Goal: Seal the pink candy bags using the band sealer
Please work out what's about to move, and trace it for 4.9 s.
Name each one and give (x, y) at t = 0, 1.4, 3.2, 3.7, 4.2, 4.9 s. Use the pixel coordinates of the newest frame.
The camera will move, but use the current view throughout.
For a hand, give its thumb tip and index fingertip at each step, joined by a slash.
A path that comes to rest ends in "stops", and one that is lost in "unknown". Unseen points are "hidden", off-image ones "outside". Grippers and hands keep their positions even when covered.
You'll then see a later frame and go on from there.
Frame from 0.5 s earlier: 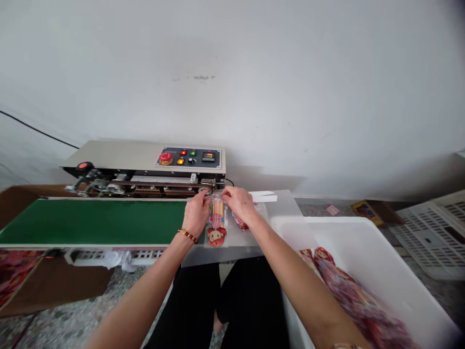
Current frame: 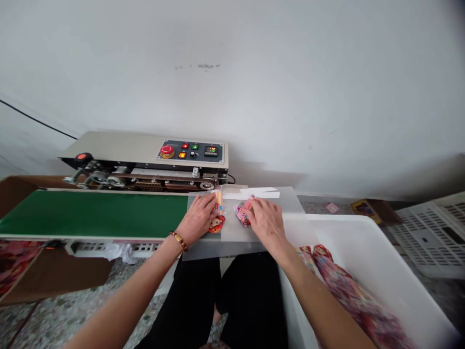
pink candy bag: (216, 213) (33, 206) hidden hidden hidden hidden
pink candy bag: (245, 212) (223, 213) hidden hidden hidden hidden
bunch of pink candy bags: hidden hidden (282, 251) (279, 249) (287, 249) (289, 236)
right hand: (246, 206)/(246, 202) (228, 189)/(226, 190) (281, 257)/(278, 247) (276, 253)/(272, 244) (296, 253)/(287, 241) (301, 219)/(293, 216)

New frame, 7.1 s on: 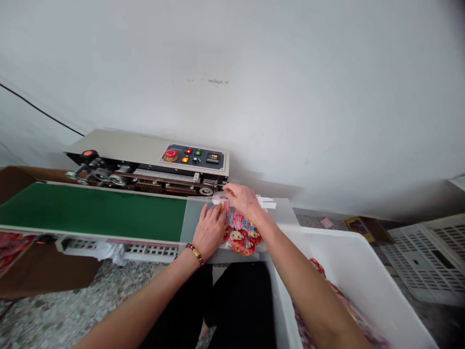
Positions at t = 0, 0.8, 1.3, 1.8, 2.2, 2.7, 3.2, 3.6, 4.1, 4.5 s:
bunch of pink candy bags: (242, 231) (248, 224) (248, 228) (247, 226) (246, 224) (253, 223) (253, 222) (260, 219) (261, 220) (259, 215)
pink candy bag: (222, 211) (163, 213) (163, 213) (163, 213) hidden hidden hidden hidden hidden hidden
pink candy bag: hidden hidden hidden (218, 214) (206, 216) (141, 208) (141, 208) (141, 208) hidden hidden
pink candy bag: hidden hidden hidden hidden (225, 223) (219, 217) (191, 215) (138, 209) stops
pink candy bag: hidden hidden hidden hidden hidden (241, 236) (232, 231) (221, 222) (186, 214) (137, 210)
left hand: (224, 221)/(227, 208) (206, 213)/(210, 206) (221, 216)/(225, 209) (221, 216)/(225, 209) (204, 212)/(208, 208) (217, 219)/(224, 205) (191, 215)/(193, 203) (222, 225)/(227, 212) (188, 218)/(193, 204) (220, 221)/(224, 209)
right hand: (229, 193)/(223, 191) (225, 216)/(222, 208) (232, 218)/(231, 211) (232, 221)/(231, 210) (230, 220)/(227, 211) (227, 215)/(221, 206) (234, 220)/(231, 212) (236, 211)/(232, 203) (220, 217)/(218, 206) (245, 214)/(240, 205)

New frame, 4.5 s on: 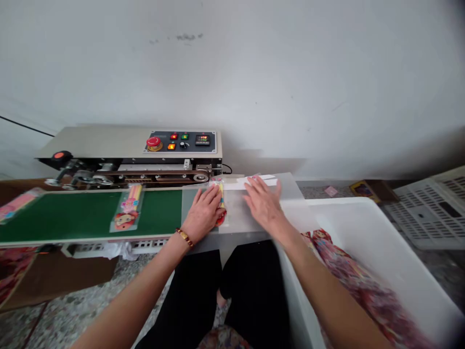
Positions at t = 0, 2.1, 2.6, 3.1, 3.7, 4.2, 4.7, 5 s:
bunch of pink candy bags: hidden (295, 236) (294, 236) (298, 232) (332, 249) (312, 233) (246, 203) (248, 205)
right hand: (245, 195)/(239, 186) (301, 253)/(292, 236) (297, 244)/(293, 235) (308, 232)/(300, 226) (362, 253)/(351, 253) (313, 203)/(323, 210) (250, 171)/(244, 176) (250, 193)/(243, 185)

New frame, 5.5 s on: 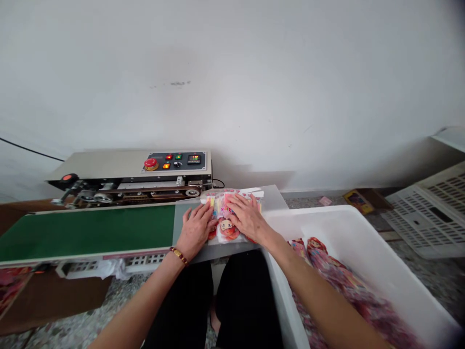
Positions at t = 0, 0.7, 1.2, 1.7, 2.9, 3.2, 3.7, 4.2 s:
pink candy bag: (211, 217) (197, 219) (130, 222) (130, 222) hidden hidden hidden hidden
pink candy bag: hidden hidden hidden (206, 220) (116, 225) (116, 225) (116, 225) hidden
pink candy bag: hidden hidden hidden hidden (211, 220) (204, 219) (197, 220) (125, 224)
left hand: (212, 219)/(214, 210) (196, 215)/(202, 206) (200, 215)/(205, 207) (201, 218)/(208, 206) (213, 217)/(213, 206) (202, 216)/(206, 206) (196, 219)/(202, 208) (213, 220)/(217, 207)
right hand: (230, 213)/(223, 206) (225, 214)/(222, 205) (219, 213)/(211, 205) (218, 214)/(213, 210) (224, 211)/(218, 206) (222, 211)/(217, 207) (220, 216)/(215, 211) (219, 210)/(210, 207)

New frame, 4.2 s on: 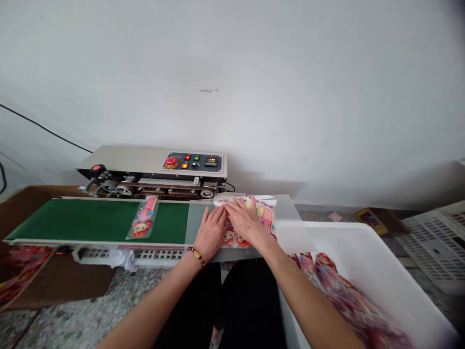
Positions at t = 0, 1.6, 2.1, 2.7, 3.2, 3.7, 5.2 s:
bunch of pink candy bags: (248, 221) (246, 222) (251, 221) (254, 217) (241, 214) (233, 212) hidden
pink candy bag: (224, 223) (76, 214) hidden hidden hidden hidden hidden
pink candy bag: hidden (181, 209) (120, 214) (120, 214) hidden hidden hidden
pink candy bag: hidden (225, 224) (200, 217) (125, 213) (125, 213) hidden hidden
pink candy bag: hidden hidden (235, 225) (208, 217) (146, 216) (146, 216) hidden
pink candy bag: hidden hidden hidden hidden (223, 215) (178, 214) hidden
left hand: (226, 223)/(229, 210) (195, 218)/(200, 208) (199, 217)/(202, 208) (208, 218)/(211, 207) (223, 223)/(227, 211) (202, 218)/(206, 210) (222, 223)/(227, 211)
right hand: (232, 213)/(223, 209) (222, 217)/(219, 213) (234, 221)/(232, 210) (242, 219)/(237, 211) (234, 217)/(227, 208) (225, 216)/(222, 209) (234, 220)/(225, 208)

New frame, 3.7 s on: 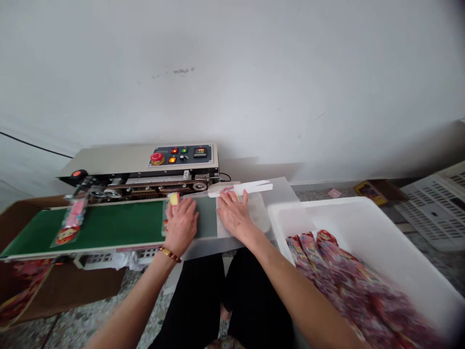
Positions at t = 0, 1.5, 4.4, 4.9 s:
left hand: (198, 212)/(201, 203) (218, 214)/(222, 202) unknown
right hand: (220, 207)/(217, 201) (230, 210)/(220, 199) (342, 269)/(329, 247) (342, 260)/(335, 250)

